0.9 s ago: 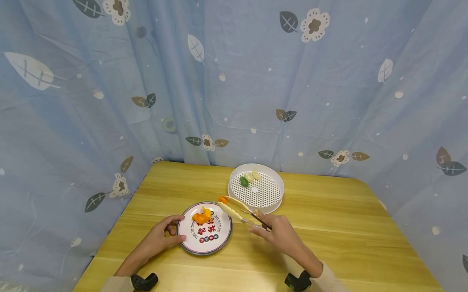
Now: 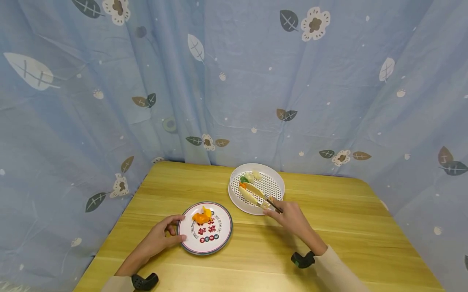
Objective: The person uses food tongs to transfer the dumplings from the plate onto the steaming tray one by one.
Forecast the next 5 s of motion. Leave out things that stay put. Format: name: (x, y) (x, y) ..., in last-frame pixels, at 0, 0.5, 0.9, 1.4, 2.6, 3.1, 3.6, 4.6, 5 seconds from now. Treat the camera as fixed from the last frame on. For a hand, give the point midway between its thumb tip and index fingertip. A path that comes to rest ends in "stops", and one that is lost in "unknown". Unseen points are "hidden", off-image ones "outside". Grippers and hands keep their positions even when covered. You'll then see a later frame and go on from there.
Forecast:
cream-tipped food tongs: (260, 198) (256, 193) (254, 192) (254, 193) (235, 215) (231, 219) (228, 222) (229, 221) (238, 216)
yellow dumpling: (208, 213) (208, 213) (208, 213) (208, 213) (208, 213) (208, 213) (208, 213) (210, 210) (218, 203)
right hand: (265, 205) (258, 199) (257, 197) (258, 198) (242, 225) (239, 229) (237, 232) (234, 227) (245, 227)

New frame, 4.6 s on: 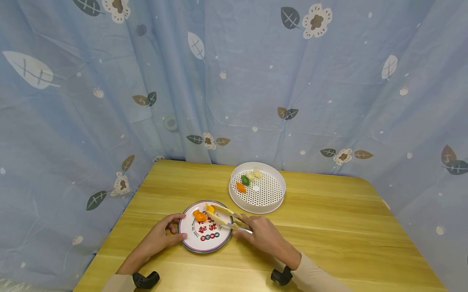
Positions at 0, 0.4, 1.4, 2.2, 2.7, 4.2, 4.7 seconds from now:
cream-tipped food tongs: (230, 220) (238, 215) (273, 193) (278, 184) (277, 184) (258, 195) (236, 208)
yellow dumpling: (211, 209) (219, 202) (257, 178) (267, 175) (268, 176) stops
right hand: (234, 226) (245, 226) (276, 200) (285, 197) (282, 195) (261, 201) (242, 219)

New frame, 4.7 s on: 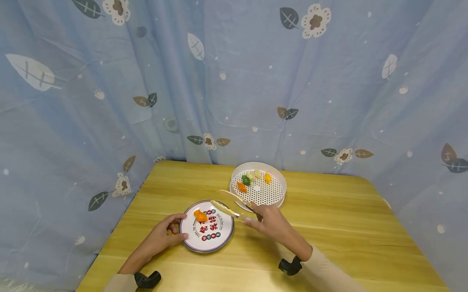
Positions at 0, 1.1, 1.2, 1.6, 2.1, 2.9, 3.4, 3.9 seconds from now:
cream-tipped food tongs: (237, 208) (223, 223) (223, 223) (222, 225) (225, 222) (246, 207) (264, 200) (272, 193)
orange dumpling: (200, 216) (200, 216) (201, 215) (201, 214) (204, 210) (226, 195) (245, 186) (255, 181)
right hand: (243, 218) (227, 228) (226, 228) (226, 228) (230, 226) (250, 214) (268, 207) (276, 202)

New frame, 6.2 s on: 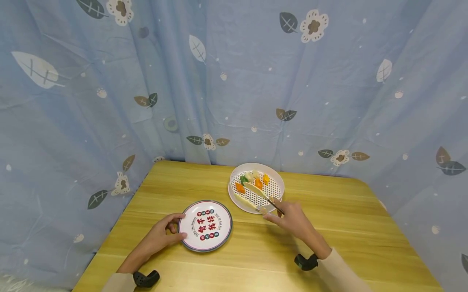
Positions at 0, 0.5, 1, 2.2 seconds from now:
cream-tipped food tongs: (261, 201) (243, 222) (236, 230) (237, 232)
right hand: (265, 208) (250, 230) (244, 234) (245, 239)

